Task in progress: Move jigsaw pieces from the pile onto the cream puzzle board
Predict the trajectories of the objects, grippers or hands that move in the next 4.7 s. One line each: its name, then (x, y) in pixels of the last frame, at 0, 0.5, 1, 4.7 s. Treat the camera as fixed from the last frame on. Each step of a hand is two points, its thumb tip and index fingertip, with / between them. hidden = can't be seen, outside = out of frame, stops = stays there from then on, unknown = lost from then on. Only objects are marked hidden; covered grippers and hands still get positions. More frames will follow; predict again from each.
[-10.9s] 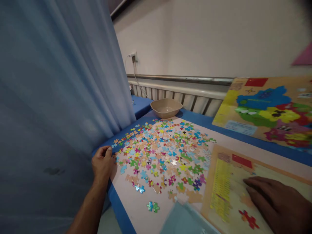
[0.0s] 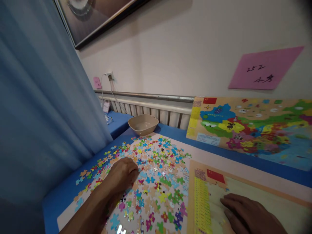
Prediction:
left hand: (135, 168)/(135, 176) (133, 171)/(134, 179) (141, 174)/(141, 183) unknown

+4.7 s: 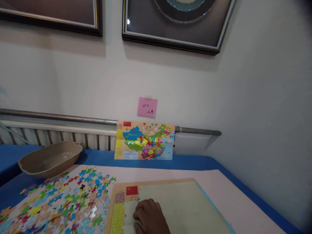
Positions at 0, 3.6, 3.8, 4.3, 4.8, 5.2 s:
right hand: (137, 225)/(135, 218) (140, 221)/(135, 220) (141, 221)/(136, 221) (134, 218)/(133, 217) stops

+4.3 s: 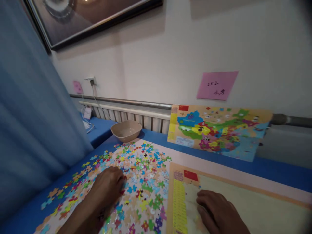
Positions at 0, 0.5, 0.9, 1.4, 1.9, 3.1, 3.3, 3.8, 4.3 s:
light blue jigsaw piece: hidden hidden hidden hidden hidden (179, 223) (201, 229) (198, 213) (186, 214)
left hand: (122, 176)/(121, 183) (126, 177)/(128, 182) (129, 180)/(132, 182) (130, 180)/(135, 179) (130, 180)/(134, 181) (166, 220)/(176, 219) (184, 228)/(197, 223) (182, 212)/(193, 209) (173, 213)/(181, 214)
right hand: (199, 204)/(198, 202) (200, 205)/(197, 203) (200, 205)/(197, 204) (204, 208)/(200, 207) (202, 206)/(198, 205) (226, 190)/(217, 192) (228, 190)/(219, 192) (226, 190)/(217, 191) (221, 192)/(215, 193)

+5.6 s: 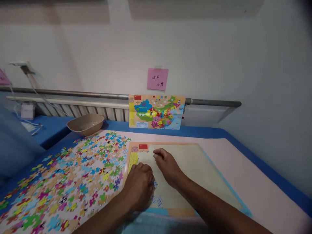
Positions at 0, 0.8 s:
left hand: (150, 184)/(152, 183) (144, 182)/(148, 182)
right hand: (153, 154)/(152, 153) (160, 177)/(157, 178)

